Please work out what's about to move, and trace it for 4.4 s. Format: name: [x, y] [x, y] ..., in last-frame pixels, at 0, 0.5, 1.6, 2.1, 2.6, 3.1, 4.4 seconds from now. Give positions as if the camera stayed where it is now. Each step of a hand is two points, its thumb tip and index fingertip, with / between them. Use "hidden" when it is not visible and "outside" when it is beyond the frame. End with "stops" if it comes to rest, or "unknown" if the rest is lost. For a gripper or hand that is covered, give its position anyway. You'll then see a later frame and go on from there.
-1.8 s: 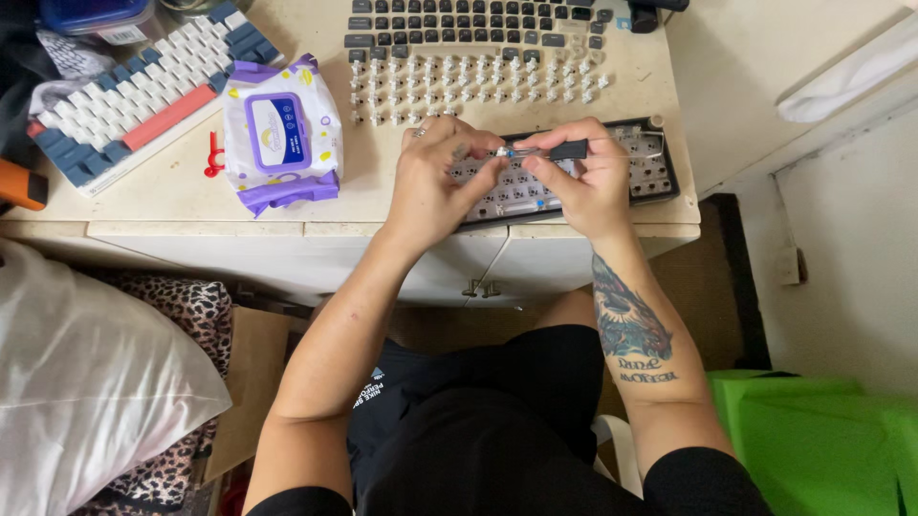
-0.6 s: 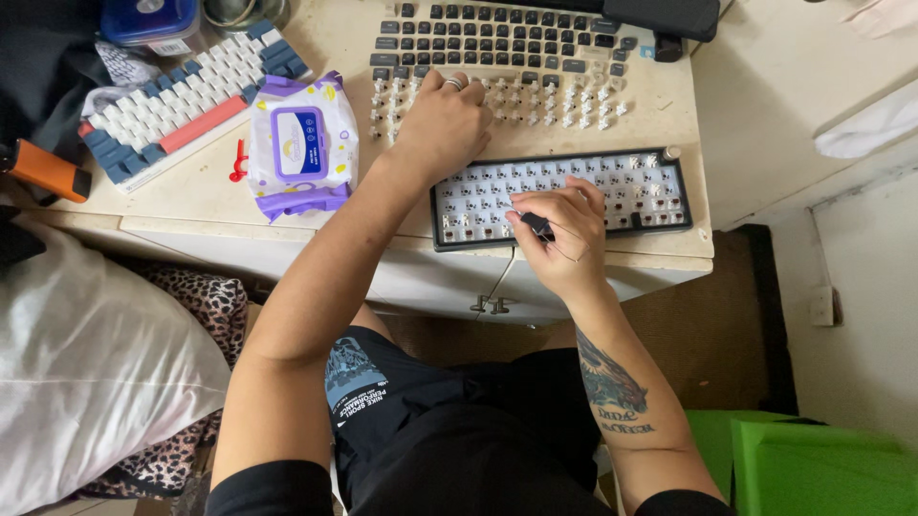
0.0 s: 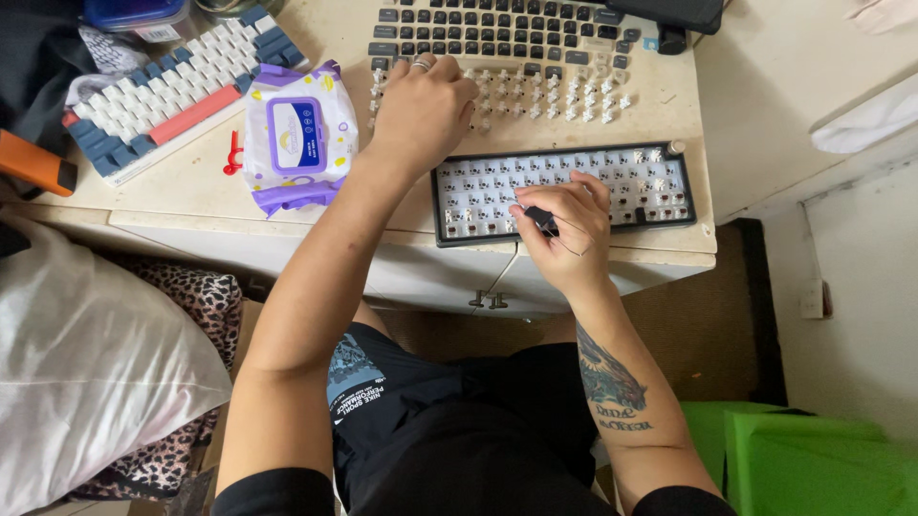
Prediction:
black keyboard base with white plate: [564, 193] [564, 193] [564, 193] [564, 193] [549, 192] [515, 193] [510, 192]
black-handled switch and keycap puller: [541, 218] [540, 217] [543, 220] [550, 215] [601, 192] [598, 204] [570, 203]
left hand: [465, 105]/[462, 102] [483, 105]/[478, 101] [485, 122]/[476, 120] [505, 169]/[491, 139] [506, 250]/[489, 163] [463, 250]/[446, 169] [509, 245]/[522, 218]
right hand: [516, 207]/[524, 201] [514, 207]/[523, 201] [516, 208]/[527, 203] [524, 203]/[533, 198] [570, 190]/[581, 179] [564, 206]/[573, 192] [542, 211]/[545, 196]

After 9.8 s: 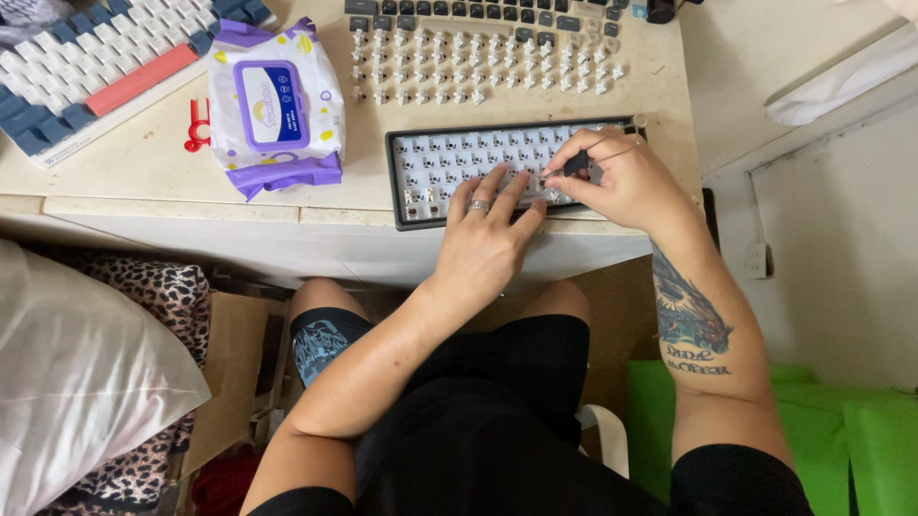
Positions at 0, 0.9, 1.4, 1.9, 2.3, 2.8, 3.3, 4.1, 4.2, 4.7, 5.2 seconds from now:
black-handled switch and keycap puller: [575, 163] [571, 165] [571, 166] [571, 167] [570, 167] [583, 162] [578, 168] [595, 137] [583, 147] [615, 140] [610, 159]
small white keyboard switch: hidden hidden hidden hidden hidden hidden hidden [550, 153] [535, 162] [555, 143] [514, 87]
left hand: [520, 228]/[538, 202] [514, 229]/[535, 208] [513, 230]/[536, 208] [513, 230]/[537, 206] [517, 228]/[536, 204] [516, 231]/[538, 206] [515, 232]/[539, 208] [537, 232]/[542, 202] [527, 211]/[533, 180] [547, 154]/[545, 137] [516, 97]/[513, 87]
right hand: [549, 183]/[553, 169] [547, 184]/[553, 172] [546, 184]/[552, 172] [545, 183]/[551, 169] [547, 183]/[553, 170] [552, 180]/[558, 167] [553, 183]/[560, 170] [558, 151]/[573, 137] [546, 159]/[563, 147] [580, 146]/[596, 133] [573, 148]/[586, 141]

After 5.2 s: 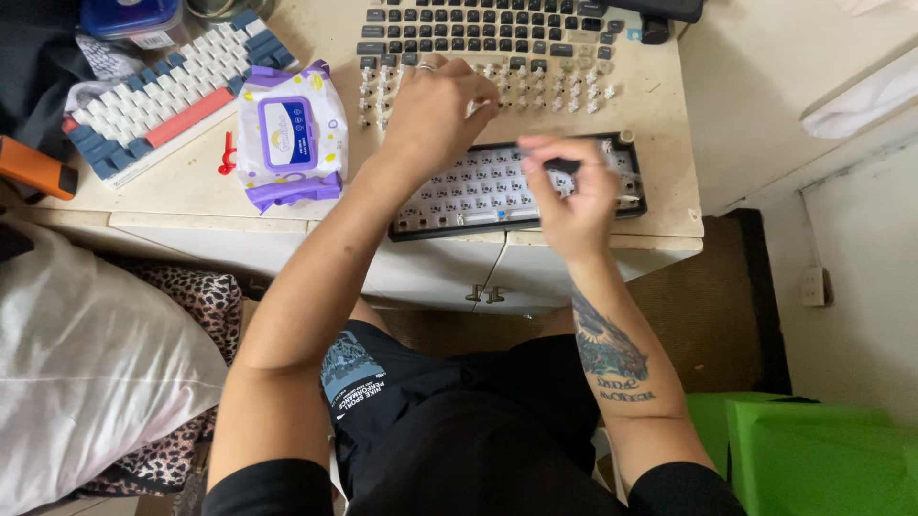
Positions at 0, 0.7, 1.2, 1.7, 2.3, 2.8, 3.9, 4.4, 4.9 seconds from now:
black keyboard base with white plate: [515, 186] [515, 186] [515, 186] [515, 186] [515, 186] [515, 186] [503, 178] [491, 180] [491, 180]
black-handled switch and keycap puller: [562, 165] [525, 201] [527, 201] [527, 200] [527, 201] [533, 199] [570, 198] [567, 172] [559, 160]
left hand: [488, 112]/[487, 103] [484, 112]/[479, 115] [469, 118]/[461, 108] [469, 115]/[463, 108] [481, 117]/[481, 108] [479, 122]/[469, 99] [526, 240]/[524, 202] stops
right hand: [527, 156]/[535, 149] [504, 189]/[509, 189] [506, 188]/[509, 186] [507, 190]/[509, 187] [507, 190]/[509, 188] [510, 187]/[515, 182] [545, 195]/[551, 182] [539, 185]/[548, 169] [542, 184]/[539, 173]

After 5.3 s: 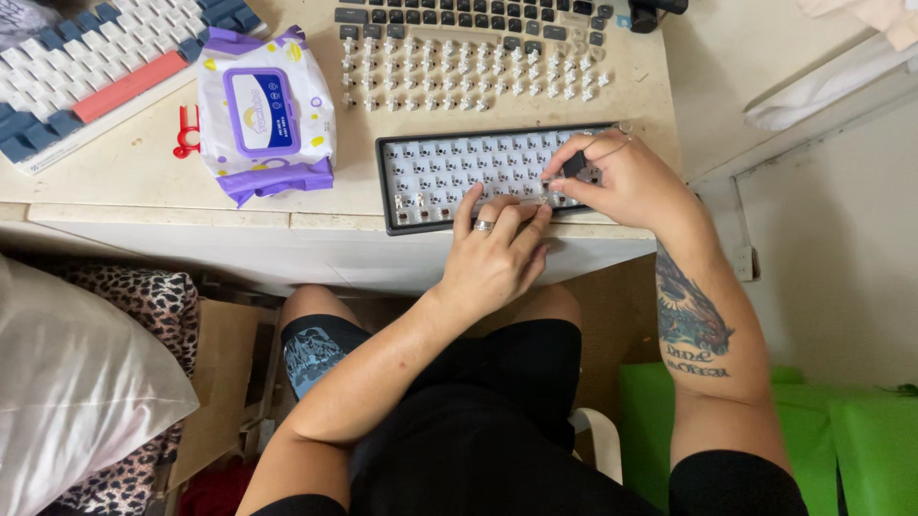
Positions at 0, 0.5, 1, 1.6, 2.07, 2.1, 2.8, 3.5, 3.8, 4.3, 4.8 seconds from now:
black-handled switch and keycap puller: [574, 163] [572, 164] [575, 167] [571, 169] [571, 167] [570, 166] [571, 171] [608, 150] [605, 139] [637, 117] [560, 182]
small white keyboard switch: hidden hidden hidden hidden hidden hidden hidden [549, 156] [547, 143] [562, 94] hidden
left hand: [540, 249]/[545, 207] [543, 248]/[543, 209] [530, 244]/[544, 212] [527, 243]/[543, 211] [526, 241]/[541, 210] [527, 241]/[542, 210] [529, 243]/[545, 212] [532, 194]/[538, 158] [543, 155]/[543, 142] [552, 83]/[553, 80] [503, 105]/[489, 102]
right hand: [551, 186]/[551, 172] [550, 186]/[552, 174] [550, 186]/[554, 173] [550, 189]/[553, 174] [550, 188]/[551, 174] [550, 188]/[552, 174] [548, 190]/[554, 176] [572, 160]/[589, 145] [571, 151]/[587, 134] [613, 115]/[619, 102] [540, 177]/[549, 167]

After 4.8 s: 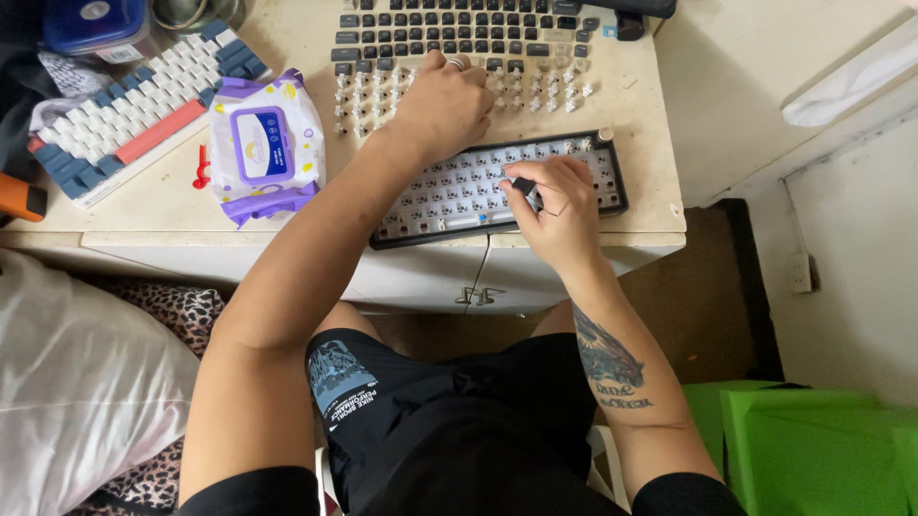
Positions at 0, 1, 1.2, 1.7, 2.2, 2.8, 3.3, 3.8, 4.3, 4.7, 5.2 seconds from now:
black keyboard base with white plate: [496, 189] [496, 189] [496, 189] [494, 184] [498, 186] [464, 188] [458, 190] stops
black-handled switch and keycap puller: [524, 186] [527, 186] [527, 185] [573, 176] [595, 176] [566, 192] [549, 194] [537, 167] [532, 167] [532, 173] [541, 170]
left hand: [482, 116]/[471, 113] [463, 121]/[452, 113] [464, 124]/[451, 113] [491, 225]/[481, 191] [490, 245]/[466, 154] [484, 244]/[488, 205] [486, 242]/[497, 208] [486, 244]/[498, 212] [493, 248]/[499, 214] [506, 218]/[489, 179] [508, 223]/[470, 159]
right hand: [504, 182]/[509, 172] [507, 179]/[512, 172] [506, 181]/[512, 173] [546, 175]/[550, 166] [568, 171]/[574, 165] [547, 200]/[549, 184] [530, 201]/[533, 188] [521, 189]/[519, 175] [515, 188]/[514, 177] [516, 196]/[520, 177] [522, 197]/[527, 183]

